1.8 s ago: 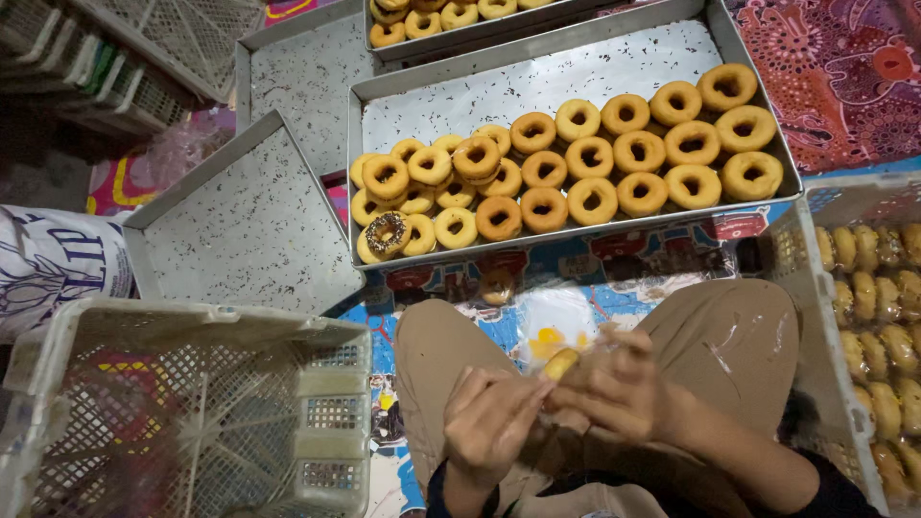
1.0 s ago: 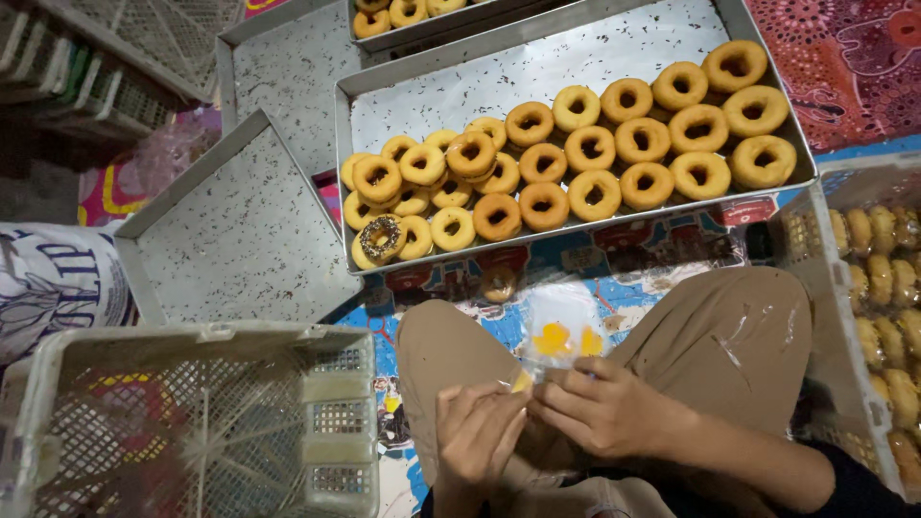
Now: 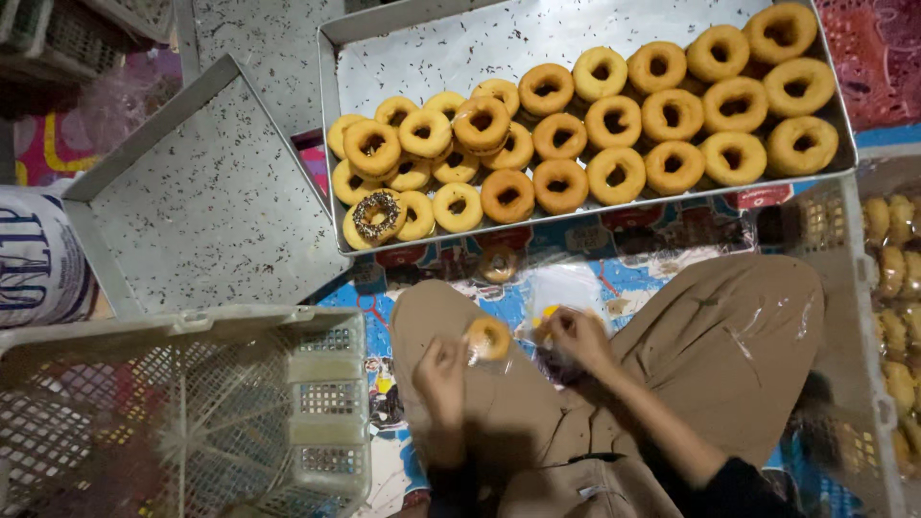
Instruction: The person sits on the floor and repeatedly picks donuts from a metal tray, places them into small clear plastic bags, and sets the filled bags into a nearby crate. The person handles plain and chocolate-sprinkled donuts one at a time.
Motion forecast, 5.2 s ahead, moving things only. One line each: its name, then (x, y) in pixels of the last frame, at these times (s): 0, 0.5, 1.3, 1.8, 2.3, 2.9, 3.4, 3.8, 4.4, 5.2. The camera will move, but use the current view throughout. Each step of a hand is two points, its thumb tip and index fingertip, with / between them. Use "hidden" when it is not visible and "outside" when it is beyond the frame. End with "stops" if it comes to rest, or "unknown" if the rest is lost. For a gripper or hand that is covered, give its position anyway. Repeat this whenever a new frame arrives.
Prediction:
donut in clear plastic bag: (486, 340) (502, 264) stops
chocolate-sprinkled donut: (377, 214) (377, 214) (377, 214) (377, 214) (377, 214) (377, 214) (377, 214) (373, 216) (442, 322) (505, 356)
clear plastic bag with yellow logo: hidden hidden hidden hidden hidden (553, 320) (476, 304) (368, 332) (426, 324) (528, 389)
left hand: (465, 342)/(459, 347) (496, 272)/(489, 266) (565, 329)/(542, 311) (566, 321)/(539, 293) (562, 291)/(566, 284) (545, 301)/(563, 307) (437, 336)/(446, 292) (337, 341)/(348, 326) (398, 326)/(393, 286) (486, 339)/(494, 331)
right hand: (551, 320)/(549, 325) (558, 314)/(568, 291) (567, 294)/(566, 281) (589, 286)/(606, 268) (579, 310)/(585, 297) (567, 357)/(552, 339) (479, 375)/(461, 327) (379, 245)/(371, 187) (442, 355)/(447, 300) (558, 405)/(545, 383)

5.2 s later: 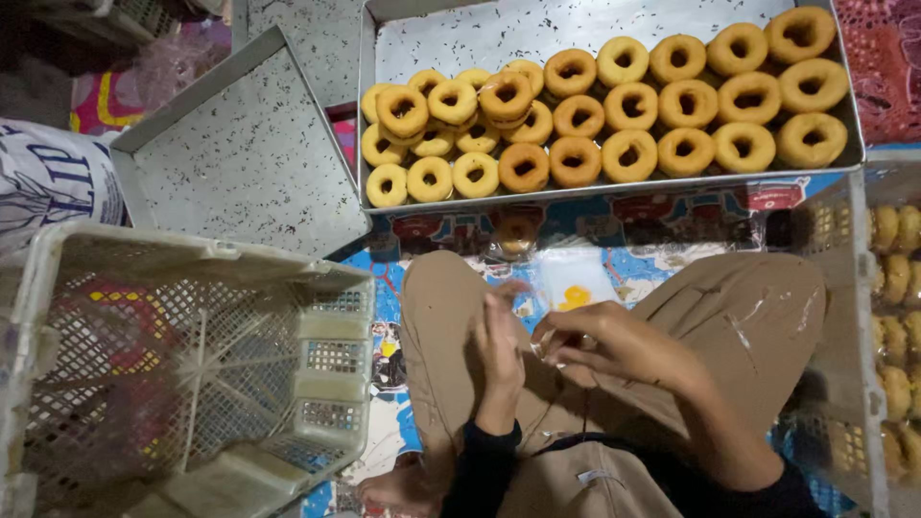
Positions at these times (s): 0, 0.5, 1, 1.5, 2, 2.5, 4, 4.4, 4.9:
chocolate-sprinkled donut: (514, 302) (565, 326) (508, 358) (479, 326) (496, 285) (511, 246) (518, 224) stops
clear plastic bag with yellow logo: (532, 342) (568, 325) (511, 360) (480, 326) (497, 284) (512, 245) (517, 227) stops
left hand: (495, 298)/(503, 292) (571, 367)/(570, 356) (481, 303)/(478, 298) (452, 324)/(451, 338) (492, 242)/(483, 243) (533, 241)/(514, 234) (530, 302)/(536, 315) (457, 285)/(461, 282) (449, 287)/(452, 281)
right hand: (560, 353)/(549, 332) (598, 372)/(589, 355) (610, 328)/(593, 296) (547, 308)/(541, 322) (583, 280)/(580, 263) (552, 298)/(575, 276) (549, 327)/(549, 315) (555, 297)/(574, 280) (579, 272)/(584, 263)

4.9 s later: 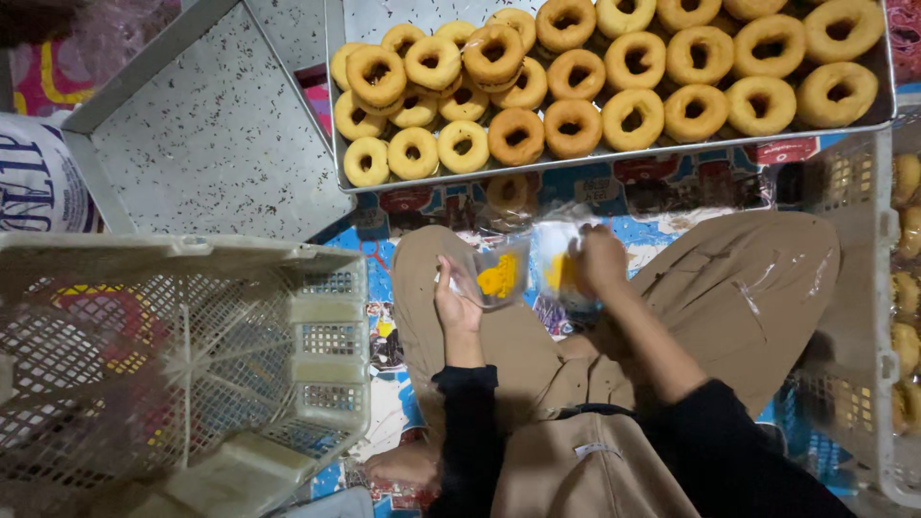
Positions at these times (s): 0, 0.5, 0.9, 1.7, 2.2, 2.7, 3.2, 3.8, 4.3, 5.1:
golden donut with sprinkled side: (838, 94) (838, 94) (838, 94) (838, 94) (838, 94) (838, 94) (844, 77) (542, 276) (553, 291) (576, 321)
stack of clear plastic bags with yellow logo: (563, 262) (571, 271) (557, 265) (556, 267) (581, 263) stops
clear plastic bag with yellow logo: hidden hidden hidden hidden (592, 269) (534, 249) (519, 241) (539, 268) (577, 333) (578, 327)
left hand: (440, 262)/(443, 257) (495, 258)/(510, 262) (532, 245)/(518, 232) (573, 282)/(540, 265) (592, 257)/(599, 252) (513, 224)/(524, 225) (493, 227)/(513, 221) (515, 269)/(497, 217) (563, 317)/(597, 302) (577, 352)/(571, 347)
right hand: (576, 241)/(581, 231) (592, 253)/(583, 233) (583, 251)/(593, 220) (561, 262)/(564, 251) (603, 284)/(589, 265) (709, 177)/(715, 160) (810, 115)/(838, 44) (568, 300)/(574, 244) (601, 349)/(588, 331) (600, 369)/(593, 346)

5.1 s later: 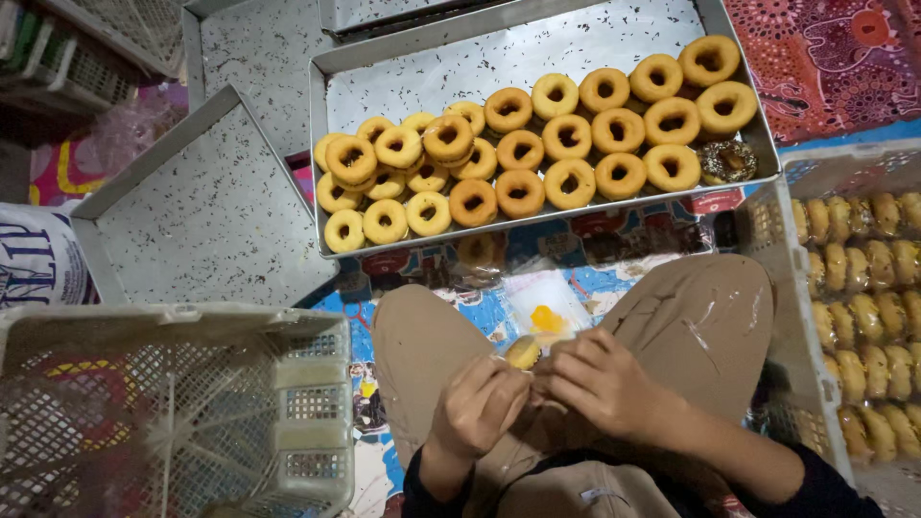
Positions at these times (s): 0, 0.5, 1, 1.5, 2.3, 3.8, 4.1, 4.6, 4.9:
donut in clear plastic bag: hidden hidden hidden hidden hidden (473, 272) (562, 286) (841, 241) (841, 249)
golden donut with sprinkled side: (522, 353) (509, 357) (449, 381) (430, 349) (564, 294) (818, 207) stops
clear plastic bag with yellow logo: (525, 358) (506, 361) (451, 385) (431, 351) (564, 293) (819, 204) stops
left hand: (529, 382)/(522, 377) (507, 405)/(509, 383) (410, 338)/(414, 325) (406, 362)/(413, 370) (468, 278)/(460, 262) (475, 290)/(466, 285) (554, 301)/(547, 257) (517, 284)/(509, 271) (523, 313)/(495, 289)
right hand: (552, 397)/(542, 376) (530, 391)/(522, 375) (573, 321)/(556, 289) (460, 362)/(470, 353) (562, 291)/(570, 273) unknown

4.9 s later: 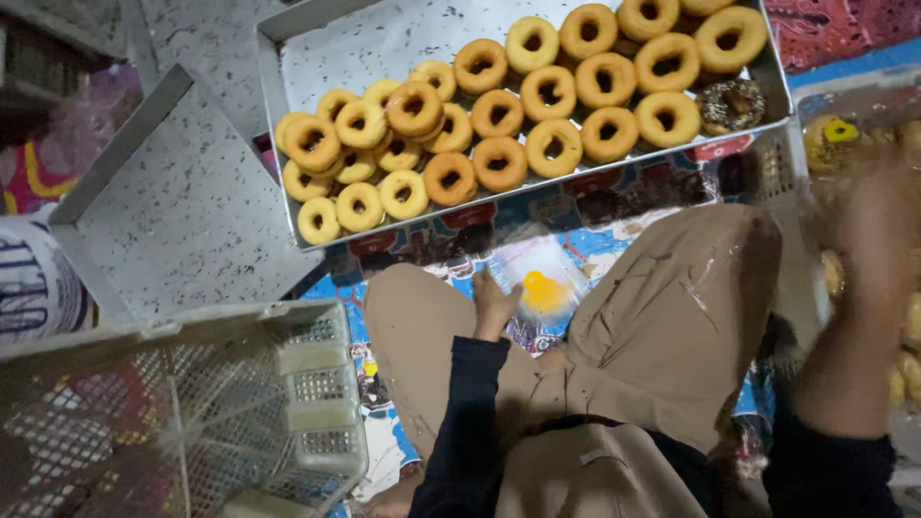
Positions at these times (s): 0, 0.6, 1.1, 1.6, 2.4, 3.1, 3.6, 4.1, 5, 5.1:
donut in clear plastic bag: (859, 195) (855, 220) stops
golden donut with sprinkled side: (413, 108) (413, 108) (413, 108) (413, 108) (413, 108) (413, 108) (404, 117) (452, 326) (525, 369) (507, 369)
clear plastic bag with yellow logo: hidden hidden hidden (548, 289) (468, 276) (377, 320) (385, 311) (415, 325) (518, 395) (505, 393)
left hand: (519, 286)/(489, 264) (515, 278)/(502, 262) (496, 270)/(492, 262) (539, 282)/(546, 274) (462, 258)/(474, 257) (358, 311)/(364, 304) (364, 308)/(373, 294) (401, 303)/(403, 275) (508, 388)/(507, 380) (503, 403)/(505, 395)
right hand: (764, 204)/(812, 167) (534, 273)/(529, 258) (526, 268)/(521, 257) (554, 298)/(555, 294) (494, 321)/(475, 292) (428, 70)/(415, 42) (390, 134)/(412, 94) (470, 348)/(478, 274) (546, 376)/(528, 338) (533, 390)/(519, 368)

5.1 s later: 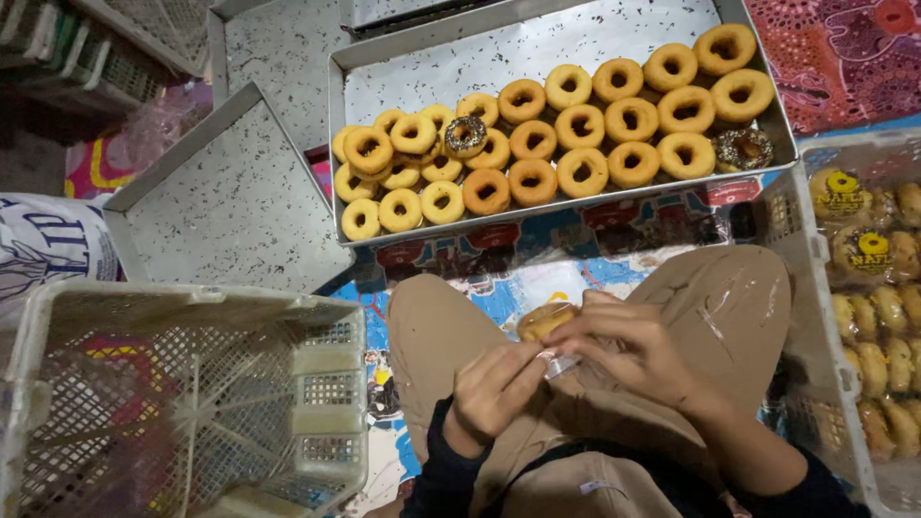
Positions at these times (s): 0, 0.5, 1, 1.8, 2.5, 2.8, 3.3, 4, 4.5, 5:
golden donut with sprinkled side: (548, 322) (499, 365) (466, 318) (509, 280) (502, 276) stops
chocolate-sprinkled donut: (465, 135) (465, 135) (465, 135) (465, 135) (465, 135) (467, 135) (485, 283) (523, 298) (559, 312) (491, 345)
stack of clear plastic bags with yellow logo: (551, 289) (551, 289) (551, 289) (554, 309) (551, 293) stops
clear plastic bag with yellow logo: (551, 332) (501, 366) (467, 320) (509, 279) (502, 276) stops
clear plastic bag with yellow logo: hidden hidden hidden hidden (460, 284) (408, 287) (452, 275) (517, 318) (558, 320) (491, 349)
left hand: (539, 361)/(544, 348) (482, 346)/(488, 342) (449, 320)/(445, 325) (523, 273)/(518, 267) (409, 286)/(420, 264) (376, 285)/(386, 277) (420, 274)/(434, 255) (506, 291)/(510, 272) (549, 343)/(546, 336) (473, 347)/(467, 345)
right hand: (568, 350)/(557, 328) (630, 260)/(639, 246) (497, 323)/(496, 331) (553, 299)/(553, 296) (469, 322)/(469, 279) (462, 156)/(482, 106) (501, 308)/(548, 208) (546, 333)/(520, 298) (570, 348)/(556, 328) (640, 313)/(616, 313)

